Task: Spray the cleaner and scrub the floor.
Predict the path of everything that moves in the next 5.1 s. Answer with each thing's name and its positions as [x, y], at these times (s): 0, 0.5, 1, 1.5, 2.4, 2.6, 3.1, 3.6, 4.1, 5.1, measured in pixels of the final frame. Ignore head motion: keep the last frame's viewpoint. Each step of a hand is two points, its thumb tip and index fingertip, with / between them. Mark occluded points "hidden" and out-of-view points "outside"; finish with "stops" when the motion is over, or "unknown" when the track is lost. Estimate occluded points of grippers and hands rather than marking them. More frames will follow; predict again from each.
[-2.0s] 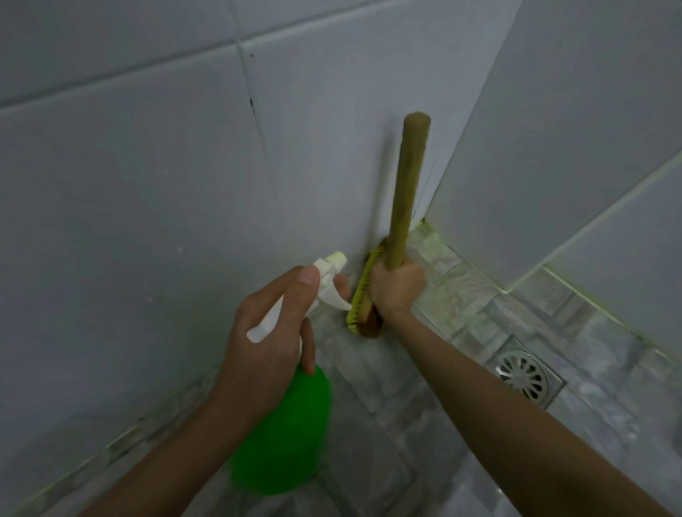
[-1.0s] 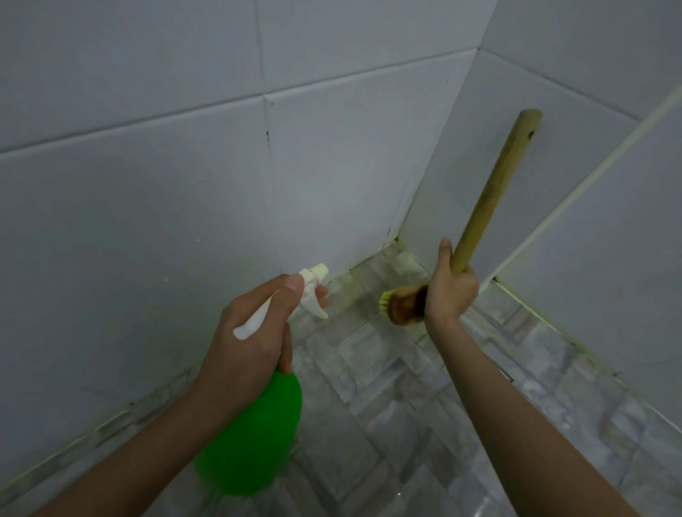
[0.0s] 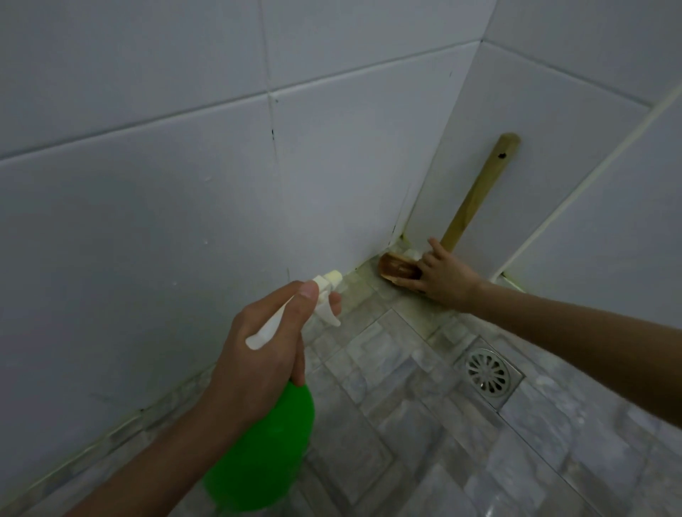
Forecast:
green spray bottle with white trigger: [281, 416] [293, 406] [332, 397] [309, 371] [306, 368] [306, 373] [327, 385] [313, 388] [343, 428] [386, 382]
wooden scrub brush with yellow bristles: [454, 233] [466, 237] [453, 226] [471, 237] [475, 241] [466, 238] [495, 254] [500, 260] [506, 300] [526, 292]
left hand: [307, 283]/[344, 292] [318, 284]/[352, 299] [360, 289]/[386, 309] [324, 261]/[354, 273] [317, 249]/[348, 260] [322, 253]/[352, 261] [346, 268]/[374, 277] [335, 268]/[365, 279] [387, 286]/[409, 300] [424, 262]/[435, 268]
right hand: [428, 283]/[391, 272] [428, 277]/[406, 254] [411, 271]/[395, 244] [424, 278]/[409, 250] [420, 280]/[410, 246] [421, 277]/[417, 248] [437, 296]/[424, 265] [441, 302]/[423, 268] [542, 299]/[529, 283] [496, 297]/[502, 292]

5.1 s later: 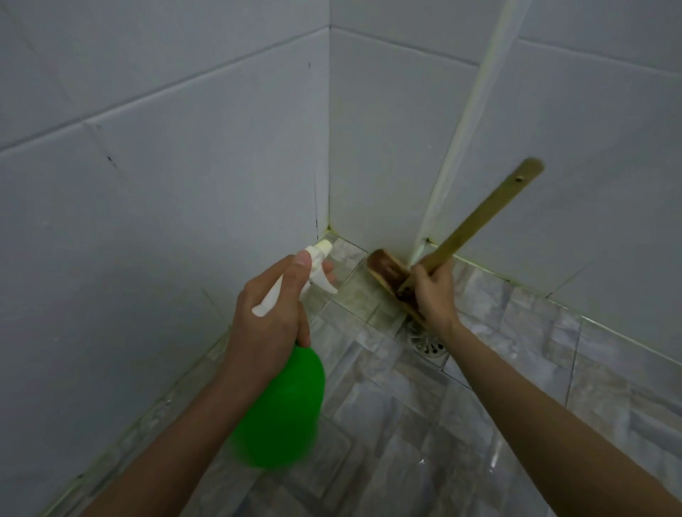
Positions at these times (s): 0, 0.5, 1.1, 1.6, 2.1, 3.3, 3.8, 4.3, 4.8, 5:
green spray bottle with white trigger: [293, 378] [271, 393] [265, 404] [257, 396] [267, 384] [287, 384] [324, 364] [343, 317] [347, 314] [340, 314]
wooden scrub brush with yellow bristles: [440, 254] [425, 249] [444, 279] [418, 234] [411, 237] [459, 228] [458, 225] [452, 229] [440, 242] [444, 236]
left hand: [300, 254]/[328, 256] [280, 264]/[311, 266] [276, 270]/[311, 280] [258, 268]/[296, 279] [275, 263]/[309, 272] [290, 256]/[325, 268] [316, 251]/[349, 254] [329, 224]/[357, 229] [328, 220]/[363, 228] [317, 221]/[349, 229]
right hand: [416, 265]/[421, 259] [396, 274]/[414, 275] [359, 313]/[363, 259] [387, 291]/[368, 258] [379, 282]/[358, 257] [437, 287]/[402, 273] [444, 232]/[442, 241] [432, 232]/[436, 245] [421, 246]/[427, 258] [421, 243]/[433, 254]

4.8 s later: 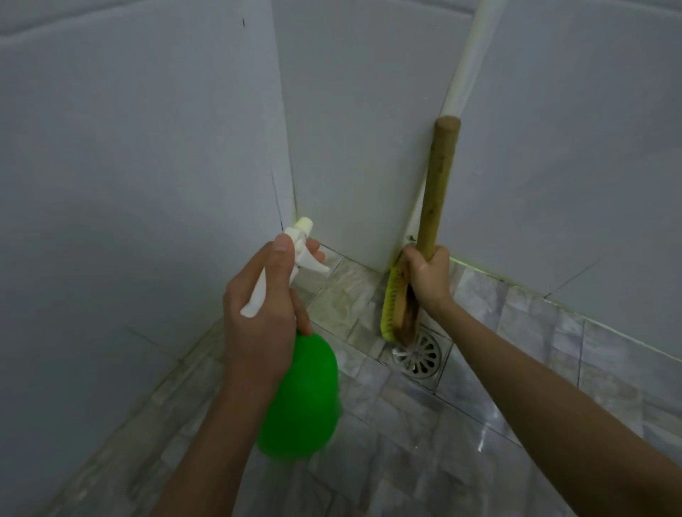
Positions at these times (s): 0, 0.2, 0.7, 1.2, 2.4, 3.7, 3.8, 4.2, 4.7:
green spray bottle with white trigger: [308, 366] [299, 366] [295, 368] [288, 378] [271, 415] [252, 454] [234, 477] outside outside
wooden scrub brush with yellow bristles: [426, 243] [430, 236] [436, 219] [430, 246] [399, 242] [412, 254] [401, 257] [447, 329] [427, 356]
left hand: [276, 234]/[326, 243] [260, 238]/[307, 244] [257, 240]/[302, 247] [244, 233]/[300, 243] [232, 258]/[280, 263] [219, 297]/[267, 294] [192, 313]/[247, 304] [132, 375]/[200, 353] [203, 412]/[271, 407]
right hand: [404, 249]/[412, 262] [404, 245]/[418, 258] [410, 227]/[423, 235] [407, 248]/[407, 266] [360, 274]/[388, 266] [377, 282]/[403, 276] [373, 293]/[386, 290] [447, 304]/[420, 290] [454, 419]/[450, 362]

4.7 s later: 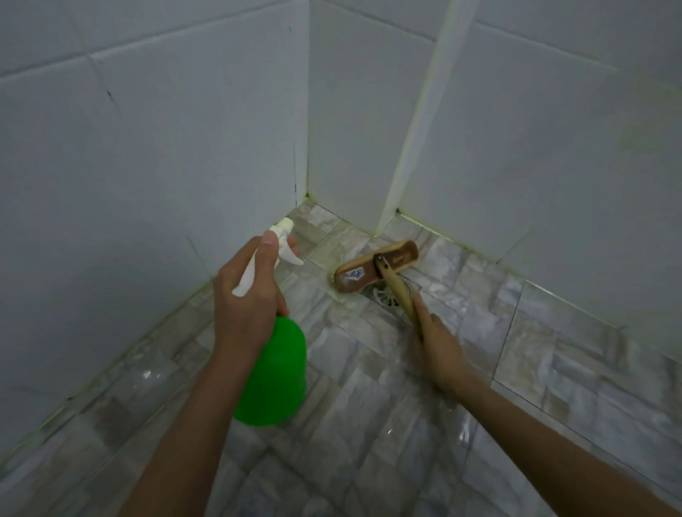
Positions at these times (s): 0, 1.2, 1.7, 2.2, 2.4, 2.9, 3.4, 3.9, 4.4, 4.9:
green spray bottle with white trigger: [280, 345] [272, 356] [286, 359] [290, 360] [282, 360] [239, 364] [200, 363] [194, 361] [191, 375] [184, 381]
wooden scrub brush with yellow bristles: [397, 287] [415, 293] [438, 290] [429, 289] [414, 291] [329, 275] [295, 236] [322, 261] [297, 236] [310, 227]
left hand: [267, 231]/[298, 243] [252, 242]/[283, 252] [267, 240]/[305, 251] [265, 247]/[300, 250] [253, 247]/[286, 250] [201, 246]/[232, 238] [162, 257]/[206, 253] [146, 256]/[190, 249] [152, 279]/[199, 272] [152, 281]/[199, 275]
right hand: [413, 332]/[414, 291] [424, 323]/[413, 271] [444, 312]/[445, 271] [441, 319]/[434, 272] [426, 315]/[414, 270] [355, 292]/[324, 257] [318, 251]/[290, 223] [350, 270]/[311, 256] [319, 244]/[284, 222] [332, 240]/[310, 220]

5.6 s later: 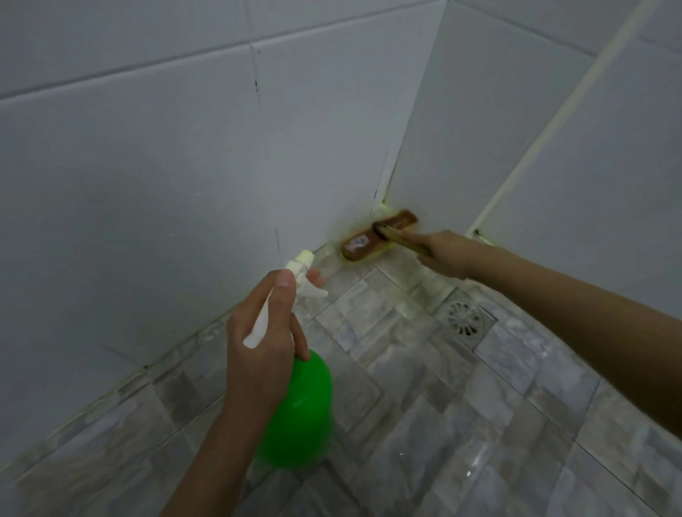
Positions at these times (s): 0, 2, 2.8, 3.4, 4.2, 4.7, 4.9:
green spray bottle with white trigger: [305, 381] outside outside hidden hidden hidden hidden
wooden scrub brush with yellow bristles: [401, 238] [213, 418] [115, 438] [14, 511] [65, 455] [102, 420] [195, 368]
left hand: [281, 272]/[320, 272] outside outside unknown
right hand: [418, 256]/[395, 229] [239, 444]/[192, 387] [155, 485]/[114, 423] outside/[50, 503] [31, 460]/[63, 391] [79, 430]/[130, 364] [184, 372]/[229, 332]

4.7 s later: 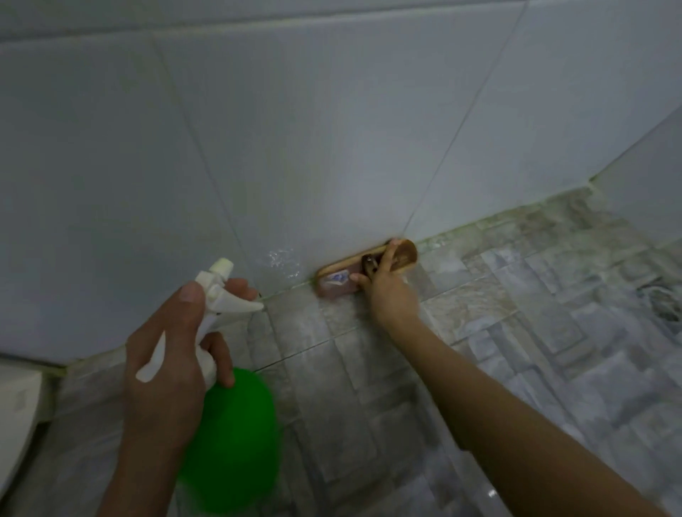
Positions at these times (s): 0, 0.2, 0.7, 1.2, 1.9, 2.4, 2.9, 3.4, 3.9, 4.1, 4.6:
green spray bottle with white trigger: [232, 403] [244, 400] [261, 393] [303, 375] [341, 362] [333, 366] [302, 367] [264, 403] [203, 450] [226, 439] [347, 387]
wooden scrub brush with yellow bristles: [374, 274] [445, 261] [435, 259] [475, 245] [425, 259] [456, 252] [466, 249] [432, 259] [392, 275] [321, 291] [401, 263]
left hand: [175, 284]/[242, 275] [188, 277]/[253, 274] [225, 276]/[277, 267] [276, 267]/[326, 271] [318, 258]/[360, 262] [306, 258]/[342, 257] [264, 253]/[302, 250] [220, 278]/[264, 266] [153, 310]/[216, 296] [186, 306]/[239, 296] [343, 262]/[368, 262]
right hand: [360, 275]/[400, 241] [438, 260]/[484, 240] [420, 254]/[465, 235] [447, 244]/[502, 222] [402, 259]/[454, 228] [430, 250]/[484, 226] [445, 247]/[504, 227] [411, 260]/[468, 237] [365, 273]/[426, 251] [293, 298]/[347, 257] [377, 271]/[421, 233]

